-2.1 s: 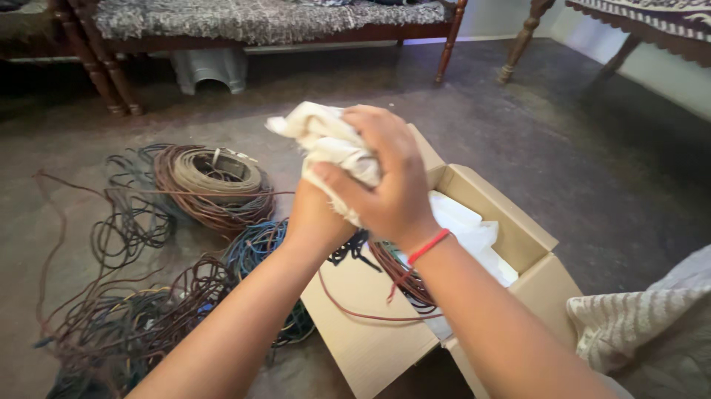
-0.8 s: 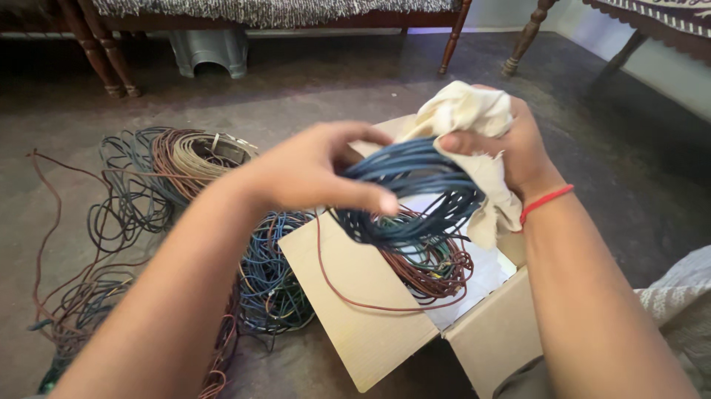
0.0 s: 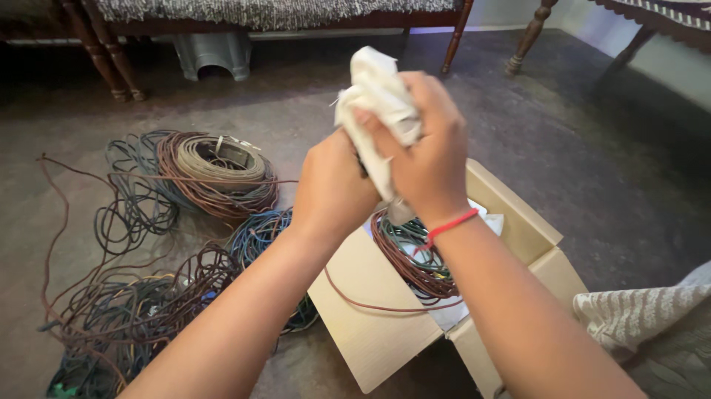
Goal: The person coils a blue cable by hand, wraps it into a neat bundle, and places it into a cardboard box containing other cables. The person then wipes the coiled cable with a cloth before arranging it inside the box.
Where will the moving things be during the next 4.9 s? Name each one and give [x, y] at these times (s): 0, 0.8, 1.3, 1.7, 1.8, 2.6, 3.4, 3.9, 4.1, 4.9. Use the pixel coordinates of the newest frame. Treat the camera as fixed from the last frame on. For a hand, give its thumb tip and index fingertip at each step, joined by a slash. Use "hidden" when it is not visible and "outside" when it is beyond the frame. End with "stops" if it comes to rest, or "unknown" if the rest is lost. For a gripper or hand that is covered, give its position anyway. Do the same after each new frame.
blue cable coil: [361, 164] [364, 178] [403, 180] [380, 176] [377, 178] [350, 181] [361, 198] [360, 216] [360, 215] [376, 198]
cream cloth: [378, 111] [640, 53] [486, 124] [483, 156] [483, 151] [467, 169] [425, 291] stops
left hand: [388, 155]/[371, 142] [364, 162]/[353, 169] [411, 184]/[405, 173] [391, 183]/[377, 157] [387, 188]/[363, 153] [340, 152]/[313, 144] [348, 171]/[325, 161] [354, 185]/[332, 173] [351, 184]/[329, 182] [368, 166]/[349, 158]
right hand: [357, 113]/[386, 90] [514, 60]/[535, 51] [465, 113]/[475, 100] [423, 176]/[442, 116] [420, 175]/[437, 109] [445, 162]/[465, 143] [422, 195]/[421, 183] [401, 165]/[399, 160] [404, 172]/[396, 159] [413, 154]/[405, 145]

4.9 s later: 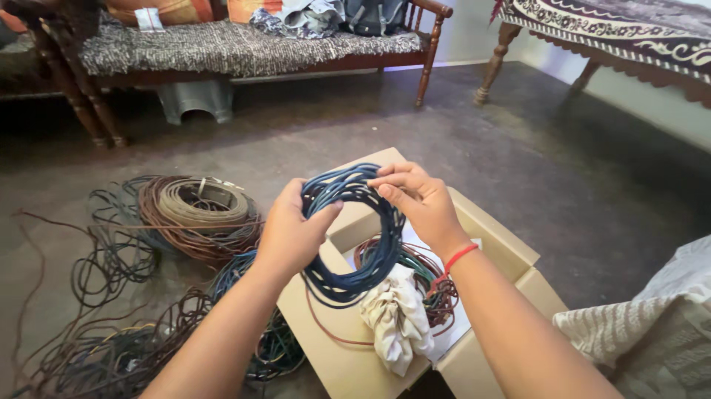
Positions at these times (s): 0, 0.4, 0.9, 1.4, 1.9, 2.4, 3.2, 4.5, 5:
blue cable coil: [351, 233] [363, 233] [362, 232] [357, 234] [357, 233] [343, 229] [307, 187] [447, 209] [446, 210]
cream cloth: [396, 316] [396, 316] [396, 316] [396, 316] [396, 316] [396, 316] [366, 258] [258, 330] [258, 330]
red and green cable bundle: [424, 283] [424, 283] [424, 283] [424, 283] [424, 283] [424, 283] [424, 283] [408, 281] [406, 286]
left hand: [342, 205]/[324, 197] [356, 215]/[346, 196] [351, 211]/[341, 194] [349, 213]/[338, 197] [355, 225]/[338, 191] [342, 258]/[335, 223] [303, 181]/[292, 189] [410, 287]/[363, 279] [385, 278]/[360, 269]
right hand: [381, 191]/[374, 183] [390, 206]/[380, 200] [393, 206]/[378, 196] [374, 204]/[370, 196] [365, 216]/[367, 202] [339, 244]/[342, 214] [370, 255]/[381, 224] [474, 216]/[473, 211] [471, 211]/[470, 208]

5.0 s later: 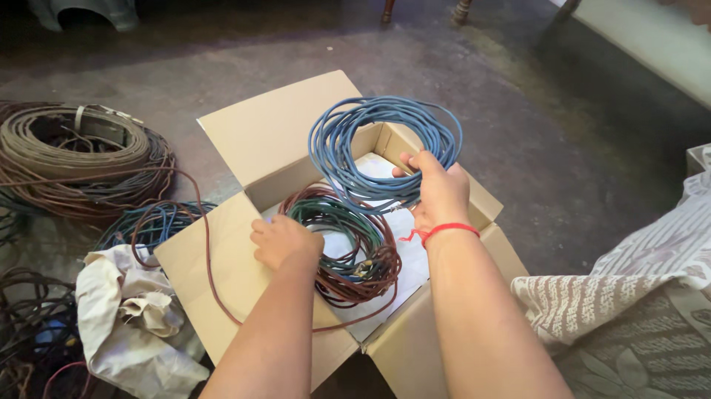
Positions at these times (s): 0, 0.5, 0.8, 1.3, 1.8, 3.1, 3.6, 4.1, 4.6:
blue cable coil: [384, 152] [393, 125] [335, 117] [123, 173] [214, 184] [356, 244] [349, 250] [353, 264] [346, 275]
red and green cable bundle: [341, 244] [346, 231] [257, 188] [109, 235] [56, 249] stops
long loose brown wire: [178, 172] [178, 172] outside outside [128, 276] stops
left hand: [310, 238]/[278, 228] [293, 189]/[281, 178] [148, 140]/[138, 129] outside [173, 159]/[176, 165] [337, 254]/[306, 236] [318, 249]/[302, 231] [343, 287]/[315, 237] [339, 307]/[323, 240]
right hand: [417, 155]/[417, 150] [431, 135]/[434, 132] [370, 135]/[372, 130] [202, 163]/[207, 145] [269, 173]/[272, 153] [372, 250]/[378, 255] [361, 264]/[378, 260] [372, 276]/[391, 258] [349, 319]/[371, 244]

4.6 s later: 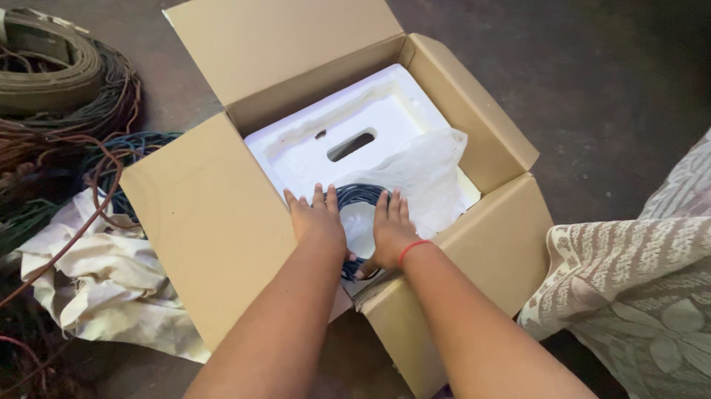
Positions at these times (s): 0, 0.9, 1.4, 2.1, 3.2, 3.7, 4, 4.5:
blue cable coil: [359, 227] [373, 233] [368, 227] [368, 253] stops
long loose brown wire: [83, 231] [83, 231] [83, 231] [83, 231] [50, 150] [57, 177] [1, 165] [101, 133]
left hand: [350, 265]/[330, 185] [368, 257]/[335, 202] [354, 251]/[336, 204] [301, 218]/[299, 170] outside outside outside outside
right hand: [362, 279]/[388, 190] [404, 219]/[397, 195] [353, 261]/[382, 199] [321, 201]/[317, 168] outside [32, 221]/[18, 183] outside [292, 117]/[292, 91]

